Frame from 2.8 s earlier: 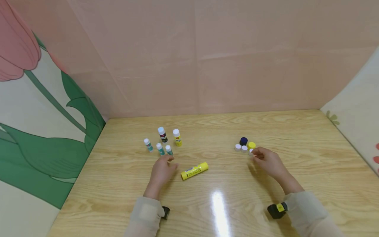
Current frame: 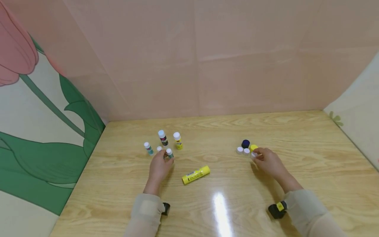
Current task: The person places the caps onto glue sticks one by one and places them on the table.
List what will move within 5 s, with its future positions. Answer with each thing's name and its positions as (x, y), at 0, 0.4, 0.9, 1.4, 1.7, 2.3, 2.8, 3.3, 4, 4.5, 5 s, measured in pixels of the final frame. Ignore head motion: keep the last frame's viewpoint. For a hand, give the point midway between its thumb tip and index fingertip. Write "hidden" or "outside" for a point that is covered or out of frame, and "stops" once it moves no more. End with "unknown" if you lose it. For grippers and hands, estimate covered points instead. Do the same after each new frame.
teal glue stick: (170, 154) (171, 154) (171, 155) (172, 155) (170, 155) (170, 156) (170, 157) (171, 158) (176, 158) (179, 158) (181, 161)
small white cap: (253, 155) (254, 155) (254, 157) (255, 158) (254, 158) (254, 158) (253, 160) (252, 163) stops
left hand: (181, 155) (182, 156) (183, 156) (183, 156) (183, 156) (181, 155) (182, 157) (183, 156) (187, 156) (191, 157) (194, 160)

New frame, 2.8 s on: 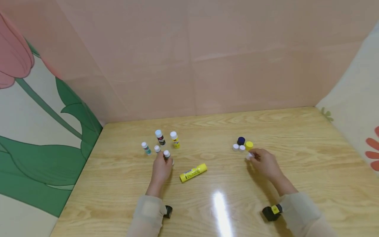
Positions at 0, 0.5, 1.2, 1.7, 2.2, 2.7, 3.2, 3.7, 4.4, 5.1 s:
teal glue stick: (168, 156) (169, 157) (174, 156) (176, 156) (179, 159) (182, 162) (184, 163) (184, 163) (187, 164) (193, 166)
small white cap: (249, 156) (247, 159) (246, 159) (245, 158) (244, 159) (243, 159) (240, 160) (238, 160) (233, 160) (229, 161)
left hand: (179, 156) (180, 155) (185, 154) (188, 155) (191, 158) (194, 160) (196, 161) (196, 162) (198, 163) (204, 167)
right hand: (260, 154) (258, 157) (258, 157) (257, 157) (257, 157) (255, 159) (252, 160) (250, 160) (244, 160) (241, 161)

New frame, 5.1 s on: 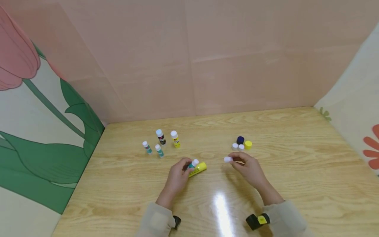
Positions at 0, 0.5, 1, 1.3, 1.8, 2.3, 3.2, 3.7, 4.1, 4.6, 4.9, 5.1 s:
teal glue stick: (193, 165) (195, 166) (197, 167) (198, 167) (199, 168) (200, 168) (202, 169) stops
small white cap: (228, 159) (226, 160) (224, 161) (222, 161) (220, 162) (218, 162) (215, 164) (215, 165) (214, 165) stops
left hand: (204, 165) (206, 166) (207, 166) (209, 167) (210, 167) (211, 168) (213, 169) (214, 170) stops
right hand: (239, 159) (237, 159) (235, 160) (233, 160) (231, 160) (229, 161) (226, 163) (226, 163) (225, 164) stops

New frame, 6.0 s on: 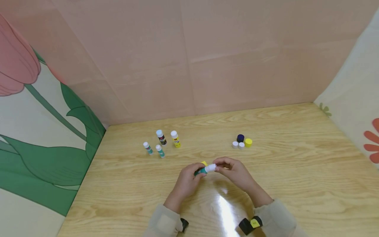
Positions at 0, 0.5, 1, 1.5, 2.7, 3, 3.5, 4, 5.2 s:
teal glue stick: (203, 170) (203, 170) (203, 172) (203, 172) (204, 173) (204, 174) (205, 174) (207, 174) (214, 172)
left hand: (216, 170) (216, 170) (215, 171) (216, 172) (216, 174) (217, 174) (218, 174) (220, 175) (224, 175)
right hand: (223, 166) (223, 167) (223, 167) (222, 168) (222, 170) (222, 170) (223, 171) (225, 170) (240, 162)

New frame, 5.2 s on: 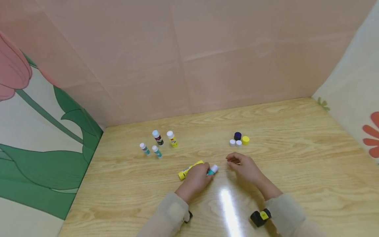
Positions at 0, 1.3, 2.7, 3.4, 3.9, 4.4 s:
left hand: (221, 174) (221, 175) (222, 174) (221, 167) (212, 163) (202, 157)
right hand: (237, 160) (256, 145) (252, 140) (254, 141) (254, 144) (253, 146)

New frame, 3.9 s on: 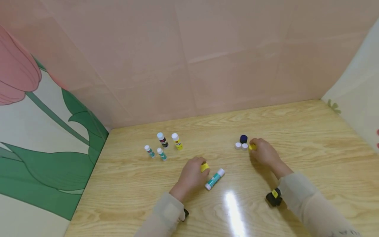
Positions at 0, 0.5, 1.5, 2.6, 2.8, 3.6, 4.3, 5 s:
yellow cap: (252, 147) (252, 149) (248, 154) (240, 154) (239, 154) (235, 156) (233, 157) (231, 158)
left hand: (218, 166) (207, 160) (190, 149) (187, 146) (186, 145) (186, 143) stops
right hand: (261, 147) (260, 149) (255, 154) (248, 154) (247, 154) (243, 156) (241, 157) (239, 159)

